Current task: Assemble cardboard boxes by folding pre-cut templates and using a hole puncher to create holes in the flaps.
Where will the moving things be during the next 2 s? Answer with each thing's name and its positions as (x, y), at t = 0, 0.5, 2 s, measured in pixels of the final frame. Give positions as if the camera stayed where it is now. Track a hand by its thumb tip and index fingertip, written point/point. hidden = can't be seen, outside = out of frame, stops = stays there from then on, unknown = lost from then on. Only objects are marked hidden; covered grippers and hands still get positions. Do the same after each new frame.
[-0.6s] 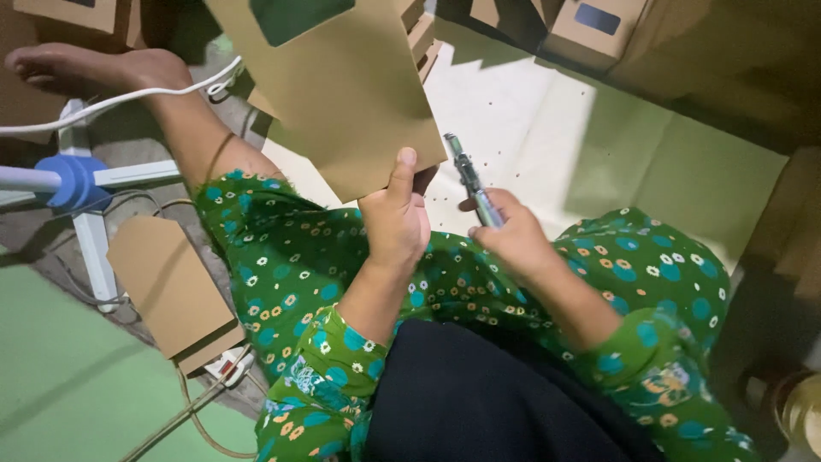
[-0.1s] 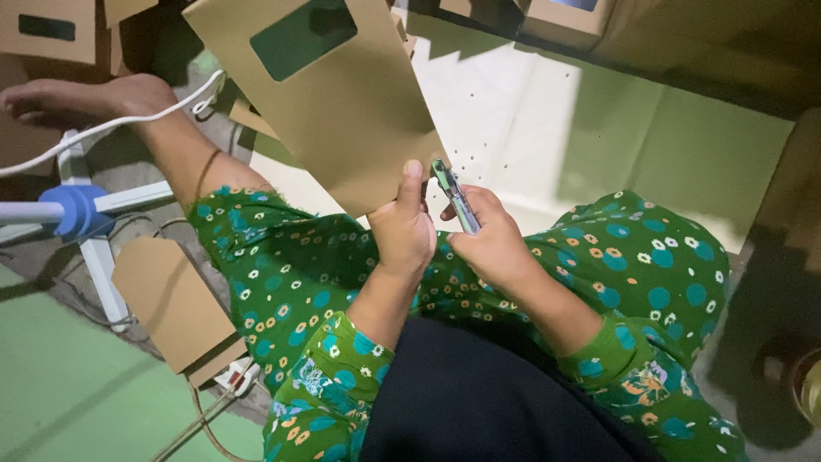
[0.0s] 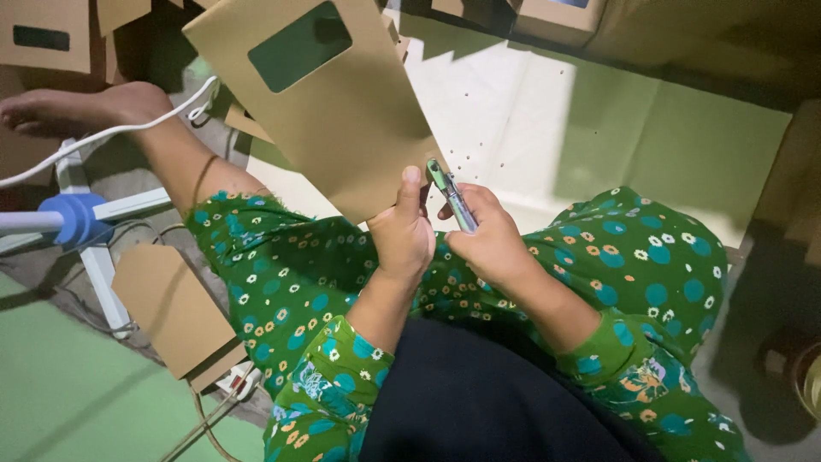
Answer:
brown cardboard box template with window: (326, 92) (315, 100) (408, 81)
left hand: (410, 170)/(390, 151) (403, 173)/(381, 153) (411, 167)/(409, 165)
right hand: (449, 236)/(440, 214) (446, 234)/(443, 220) (451, 236)/(451, 194)

